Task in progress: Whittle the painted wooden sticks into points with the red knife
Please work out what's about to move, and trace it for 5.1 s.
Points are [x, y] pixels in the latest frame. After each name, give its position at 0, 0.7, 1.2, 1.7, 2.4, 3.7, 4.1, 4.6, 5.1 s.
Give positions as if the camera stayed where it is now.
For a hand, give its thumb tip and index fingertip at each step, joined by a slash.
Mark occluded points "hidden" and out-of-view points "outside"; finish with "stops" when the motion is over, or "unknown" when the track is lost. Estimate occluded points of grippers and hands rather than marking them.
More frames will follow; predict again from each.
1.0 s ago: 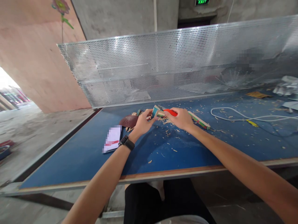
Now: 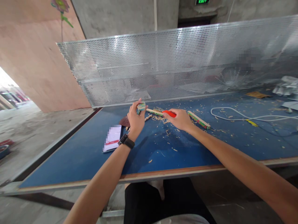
green-painted wooden stick: [141, 107] [140, 106] [139, 104] [140, 106] [151, 112] [143, 113] [148, 118] [149, 121] [148, 120]
left hand: [146, 106]/[143, 103] [146, 106]/[143, 102] [144, 105]/[137, 101] [143, 105]/[139, 102] [151, 111]/[153, 112] [153, 112]/[145, 107] [159, 113]/[154, 112] [160, 114]/[152, 118] [160, 113]/[152, 120]
right hand: [164, 114]/[167, 117] [163, 114]/[166, 117] [163, 113]/[166, 116] [163, 113]/[165, 115] [162, 115]/[162, 115] [162, 115]/[162, 115] [162, 116]/[161, 116] [161, 118]/[158, 114] [160, 118]/[160, 113]

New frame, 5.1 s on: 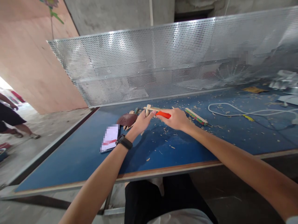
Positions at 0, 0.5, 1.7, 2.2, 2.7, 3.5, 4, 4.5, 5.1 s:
right hand: [158, 116]/[157, 111] [157, 115]/[156, 112] [157, 113]/[159, 112] [157, 115]/[157, 112] [156, 118]/[154, 112] [160, 110]/[162, 110] [157, 117]/[156, 111] [157, 115]/[158, 110] [157, 113]/[158, 113]

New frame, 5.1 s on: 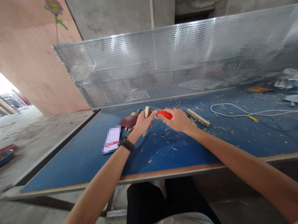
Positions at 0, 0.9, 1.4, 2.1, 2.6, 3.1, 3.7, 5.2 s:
green-painted wooden stick: [146, 120] [147, 119] [144, 121] [146, 123] [146, 125] stops
left hand: [157, 111]/[153, 115] [157, 110]/[152, 116] [157, 110]/[151, 116] [158, 111]/[152, 117] [159, 111]/[152, 118] [158, 111]/[152, 120] [158, 109]/[153, 121] [159, 114]/[153, 122]

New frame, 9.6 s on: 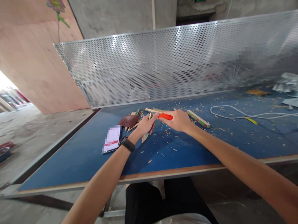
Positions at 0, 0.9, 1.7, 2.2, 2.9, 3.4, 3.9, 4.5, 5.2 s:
right hand: [160, 119]/[160, 112] [160, 119]/[160, 112] [161, 120]/[161, 119] [160, 119]/[160, 114] [161, 120]/[161, 119] [160, 119]/[161, 114] [158, 117]/[159, 114] [159, 119]/[160, 115] [156, 119]/[157, 120]

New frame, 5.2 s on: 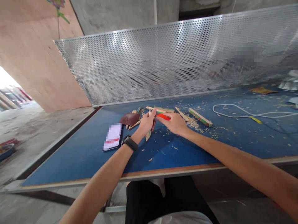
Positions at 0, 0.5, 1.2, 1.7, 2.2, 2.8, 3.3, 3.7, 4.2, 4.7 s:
green-painted wooden stick: [149, 125] [149, 124] [147, 124] [148, 122] [147, 117] [148, 113] [140, 109] [142, 110] [145, 109] [148, 115]
red utility knife: [163, 116] [169, 114] [168, 115] [167, 113] [169, 111] [168, 112] stops
left hand: [156, 108]/[154, 119] [161, 110]/[156, 119] [162, 113]/[154, 121] [159, 108]/[153, 117] [154, 104]/[151, 114] [153, 106]/[150, 114] [152, 104]/[142, 112] [154, 105]/[143, 113] [161, 111]/[147, 111] [158, 109]/[151, 113]
right hand: [157, 117]/[158, 119] [162, 116]/[162, 117] [161, 118]/[162, 116] [161, 114]/[162, 114] [162, 112]/[168, 117] [160, 113]/[164, 115] [160, 114]/[164, 116] [160, 114]/[165, 117] [160, 115]/[162, 116] [160, 115]/[162, 115]

